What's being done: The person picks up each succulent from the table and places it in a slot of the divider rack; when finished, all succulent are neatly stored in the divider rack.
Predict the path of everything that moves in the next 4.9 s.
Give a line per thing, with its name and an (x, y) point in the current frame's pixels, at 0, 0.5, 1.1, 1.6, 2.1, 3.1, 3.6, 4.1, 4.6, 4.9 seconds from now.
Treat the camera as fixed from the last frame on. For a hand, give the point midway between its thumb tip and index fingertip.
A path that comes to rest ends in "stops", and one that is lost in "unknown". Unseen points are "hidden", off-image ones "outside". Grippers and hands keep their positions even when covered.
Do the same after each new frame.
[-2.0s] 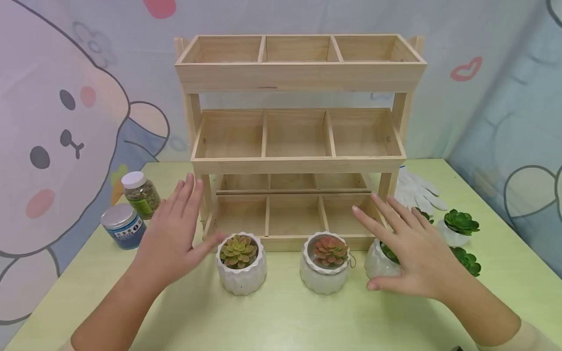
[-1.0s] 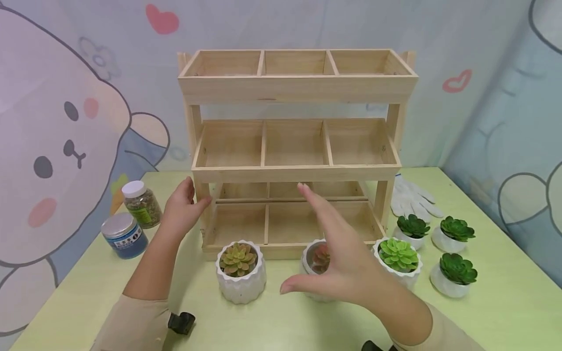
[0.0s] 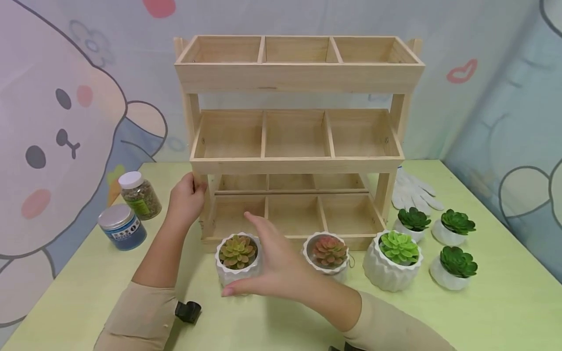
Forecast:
olive-green succulent in white ribbed pot: (238, 262) (239, 262) (239, 263) (238, 262) (234, 259) (224, 202) (228, 204) (231, 210) stops
right hand: (235, 244) (238, 248) (237, 250) (236, 249) (232, 245) (224, 192) (230, 193) (233, 201) (234, 200) (234, 196)

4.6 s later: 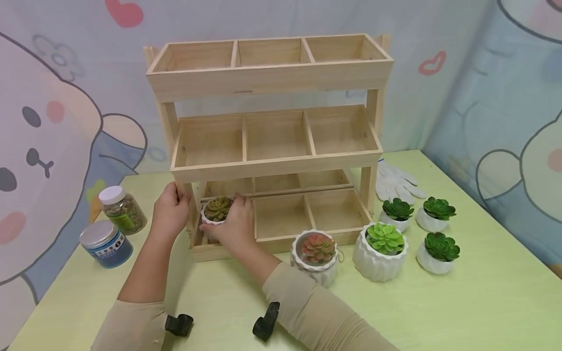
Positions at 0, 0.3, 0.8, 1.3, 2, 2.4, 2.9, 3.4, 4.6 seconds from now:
right hand: (220, 207) (220, 202) (214, 203) (212, 231) (248, 250) (284, 246) (307, 238) (308, 246) (303, 243)

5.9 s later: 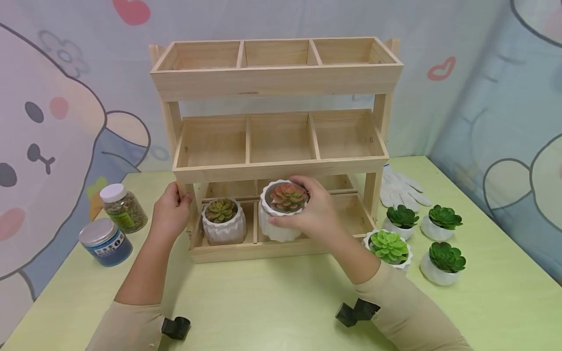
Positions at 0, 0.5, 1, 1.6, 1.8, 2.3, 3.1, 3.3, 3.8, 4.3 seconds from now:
right hand: (277, 199) (274, 199) (276, 201) (278, 203) (278, 204) (277, 204) (277, 202) (280, 206) (298, 219) (338, 222)

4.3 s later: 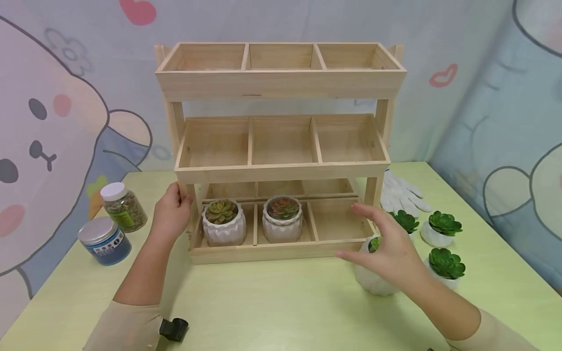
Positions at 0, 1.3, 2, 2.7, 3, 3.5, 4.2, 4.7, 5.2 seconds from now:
lime-green succulent in white ribbed pot: (374, 267) (383, 263) (382, 263) (370, 236) (355, 216) (343, 210) (336, 214) stops
right hand: (338, 226) (374, 249) (373, 249) (360, 225) (348, 206) (337, 202) (330, 203) (330, 204) (332, 199)

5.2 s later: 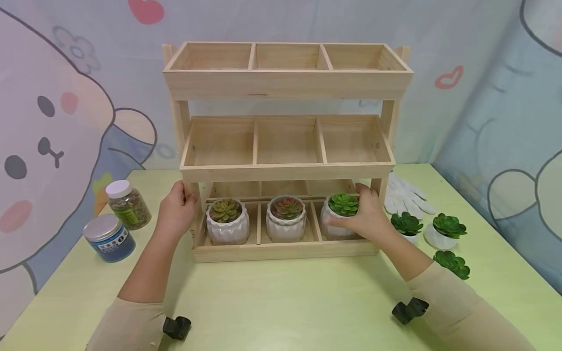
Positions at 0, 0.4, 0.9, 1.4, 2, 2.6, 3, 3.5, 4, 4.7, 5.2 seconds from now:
dark green succulent in small white pot: (451, 265) (451, 265) (451, 265) (451, 265) (451, 265) (456, 275) (456, 275) (461, 267) (435, 260) (378, 257) (335, 257)
right hand: (335, 199) (354, 198) (400, 215) (427, 228) (437, 254) (434, 262) (434, 264) (435, 258) (412, 249) (360, 251) (325, 255)

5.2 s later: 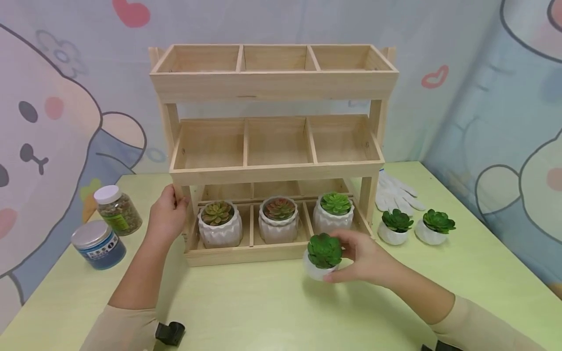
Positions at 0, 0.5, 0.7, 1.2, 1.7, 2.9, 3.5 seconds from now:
dark green succulent in small white pot: (322, 256) (284, 259) (271, 261) (246, 248) (224, 211) (202, 143) (204, 144)
right hand: (318, 255) (283, 257) (271, 258) (248, 248) (228, 213) (207, 150) (209, 149)

